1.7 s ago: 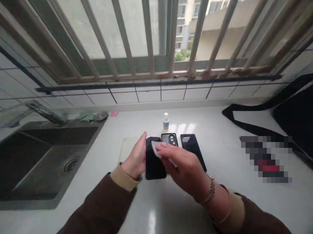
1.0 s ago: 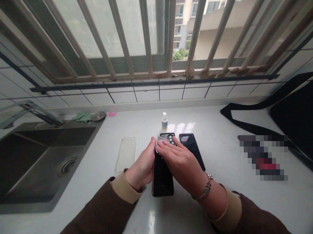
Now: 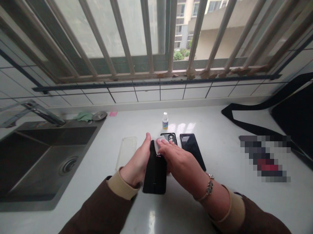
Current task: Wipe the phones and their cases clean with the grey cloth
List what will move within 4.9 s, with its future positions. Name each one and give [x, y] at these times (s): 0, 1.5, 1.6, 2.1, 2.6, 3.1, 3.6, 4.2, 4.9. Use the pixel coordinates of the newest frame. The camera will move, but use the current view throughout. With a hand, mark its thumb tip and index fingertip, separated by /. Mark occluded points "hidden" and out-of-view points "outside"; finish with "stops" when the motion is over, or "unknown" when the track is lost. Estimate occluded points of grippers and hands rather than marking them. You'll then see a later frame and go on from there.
pink smartphone: [156, 168] [148, 153] [149, 153] [149, 155] [153, 158] [140, 149] [136, 156] [135, 149] [152, 175]
grey cloth: [161, 143] [154, 155] [155, 154] [171, 143] [160, 144] [160, 153] [158, 159] [168, 147] [168, 142]
left hand: [153, 135]/[169, 142] [138, 134]/[153, 136] [138, 134]/[154, 135] [142, 134]/[154, 137] [146, 137]/[155, 139] [122, 133]/[133, 131] [135, 165]/[127, 135] [113, 129]/[128, 127] [153, 136]/[173, 152]
right hand: [165, 155]/[156, 153] [163, 157]/[155, 155] [164, 155]/[156, 154] [180, 136]/[174, 138] [165, 150]/[160, 148] [164, 147]/[161, 150] [161, 150]/[160, 154] [174, 138]/[172, 141] [177, 140]/[173, 144]

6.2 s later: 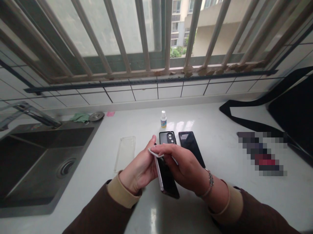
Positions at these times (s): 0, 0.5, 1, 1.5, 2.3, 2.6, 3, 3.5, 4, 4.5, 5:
pink smartphone: [166, 174] [169, 184] [160, 174] [161, 175] [154, 151] [151, 152] [147, 150] [148, 151] [143, 146] [149, 141] [146, 141]
grey cloth: [156, 153] [158, 164] [159, 153] [164, 146] [154, 181] [151, 175] [157, 175] [156, 175] [175, 172] [163, 162] [162, 165]
left hand: [158, 138]/[167, 148] [161, 140]/[170, 151] [157, 138]/[175, 148] [160, 140]/[180, 158] [151, 138]/[159, 142] [145, 137]/[156, 143] [143, 137]/[156, 142] [146, 139]/[157, 143] [131, 131]/[143, 134] [147, 133]/[149, 137] [127, 133]/[155, 128]
right hand: [165, 155]/[154, 152] [166, 166]/[157, 169] [164, 155]/[156, 155] [169, 146]/[163, 148] [164, 186]/[157, 191] [161, 187]/[155, 192] [166, 181]/[160, 186] [167, 181]/[159, 188] [179, 160]/[173, 165] [164, 157]/[158, 157] [165, 148]/[161, 153]

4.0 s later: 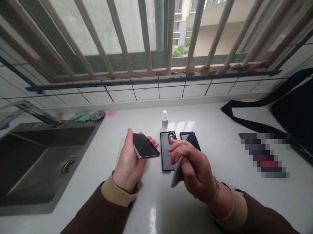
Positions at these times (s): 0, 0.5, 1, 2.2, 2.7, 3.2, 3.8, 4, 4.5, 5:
pink smartphone: [145, 146] [151, 141] [148, 141] [166, 161] [151, 148] [163, 164] [163, 160] [162, 158] [162, 159] [158, 156]
grey cloth: [178, 173] [165, 162] [164, 165] [167, 137] [149, 160] [162, 139] [164, 140] [164, 140] [169, 142] [164, 134]
left hand: [132, 131]/[145, 134] [149, 133]/[151, 137] [129, 133]/[157, 128] [159, 139]/[175, 142] [141, 133]/[154, 133] [160, 139]/[175, 144] [160, 138]/[173, 141] [156, 136]/[168, 136] [158, 140]/[171, 143] [156, 138]/[167, 134]
right hand: [182, 161]/[175, 166] [166, 157]/[160, 157] [167, 148]/[163, 153] [170, 151]/[160, 146] [156, 174]/[144, 169] [169, 150]/[159, 144] [170, 146]/[162, 142] [170, 146]/[163, 145] [173, 140]/[170, 136] [162, 154]/[159, 138]

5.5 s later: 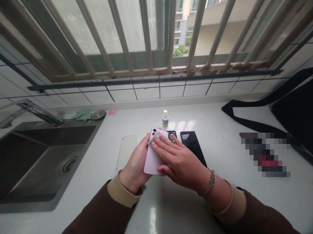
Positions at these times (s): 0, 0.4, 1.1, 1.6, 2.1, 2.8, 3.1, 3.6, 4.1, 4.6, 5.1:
pink smartphone: [155, 153] [151, 145] [155, 148] [143, 141] [125, 131] [145, 140] [151, 141] [142, 140] [137, 148] stops
grey cloth: [154, 139] [146, 159] [160, 139] [152, 151] [151, 157] [150, 159] [150, 160] [149, 160] [174, 138] [170, 143] [172, 141]
black-rimmed phone case: [172, 136] [172, 136] [172, 136] [172, 136] [172, 136] [172, 136] [172, 136] [172, 136] [172, 136] [169, 154] [165, 150]
left hand: [152, 135]/[163, 134] [146, 133]/[159, 133] [148, 135]/[162, 133] [133, 134]/[148, 128] [131, 131]/[121, 125] [148, 141]/[140, 138] [155, 143]/[146, 141] [147, 140]/[135, 140] [161, 142]/[149, 141] [159, 148]/[159, 148] [167, 142]/[167, 141]
right hand: [155, 174]/[150, 148] [154, 189]/[143, 170] [162, 157]/[157, 142] [162, 162]/[149, 156] [162, 168]/[151, 161] [161, 170]/[151, 165] [161, 170]/[152, 167] [160, 170]/[151, 166] [179, 135]/[175, 133] [172, 137]/[169, 137] [177, 135]/[173, 134]

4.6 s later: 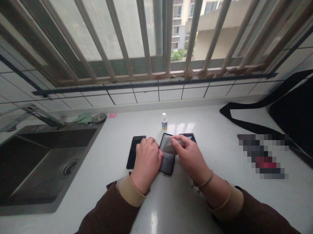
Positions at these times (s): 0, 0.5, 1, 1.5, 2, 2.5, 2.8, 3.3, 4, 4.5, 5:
grey cloth: [169, 145] [171, 143] [162, 147] [168, 144] [159, 145] [152, 157] [160, 141] [148, 167] [167, 139] [170, 140] [157, 158]
black-rimmed phone case: [167, 155] [162, 152] [169, 161] [158, 159] [157, 161] [154, 156] [160, 165] [155, 156] [160, 166] [160, 160] [154, 155]
left hand: [159, 150]/[158, 150] [166, 144]/[166, 143] [166, 155]/[171, 140] [153, 139]/[170, 145] [156, 140]/[168, 141] [153, 140]/[166, 142] [159, 142]/[170, 141] [152, 141]/[162, 148] [163, 144]/[173, 153] [160, 142]/[165, 139] unknown
right hand: [170, 139]/[168, 140] [175, 137]/[171, 136] [168, 148]/[161, 142] [171, 142]/[169, 141] [161, 157]/[154, 155] [157, 167]/[149, 164] [164, 151]/[157, 147] [154, 175]/[145, 179] [168, 147]/[162, 141] [169, 146]/[165, 144] [160, 160]/[155, 163]

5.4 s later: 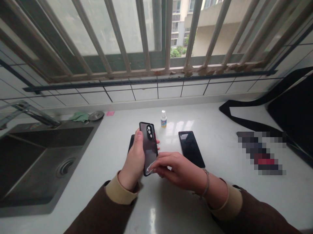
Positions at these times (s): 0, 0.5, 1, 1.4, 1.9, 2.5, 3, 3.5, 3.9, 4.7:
grey cloth: [151, 169] [175, 133] [148, 163] [161, 139] [150, 160] [176, 130] [171, 132] [165, 138] [160, 144] [156, 156]
black-rimmed phone case: [149, 149] [160, 161] [148, 148] [160, 161] [150, 148] [159, 161] [159, 161] [159, 169] [157, 171] [161, 185]
left hand: [141, 130]/[153, 137] [156, 139]/[171, 145] [138, 132]/[154, 136] [156, 139]/[169, 140] [142, 133]/[158, 136] [166, 145]/[171, 150] [163, 144]/[171, 152] [169, 147]/[173, 163] [156, 137]/[173, 162] [160, 140]/[168, 152]
right hand: [154, 169]/[148, 173] [178, 133]/[173, 131] [157, 169]/[150, 172] [167, 148]/[158, 145] [159, 165]/[151, 167] [181, 132]/[177, 129] [176, 138]/[170, 130] [175, 143]/[166, 136] [169, 148]/[158, 145] [162, 168]/[152, 167]

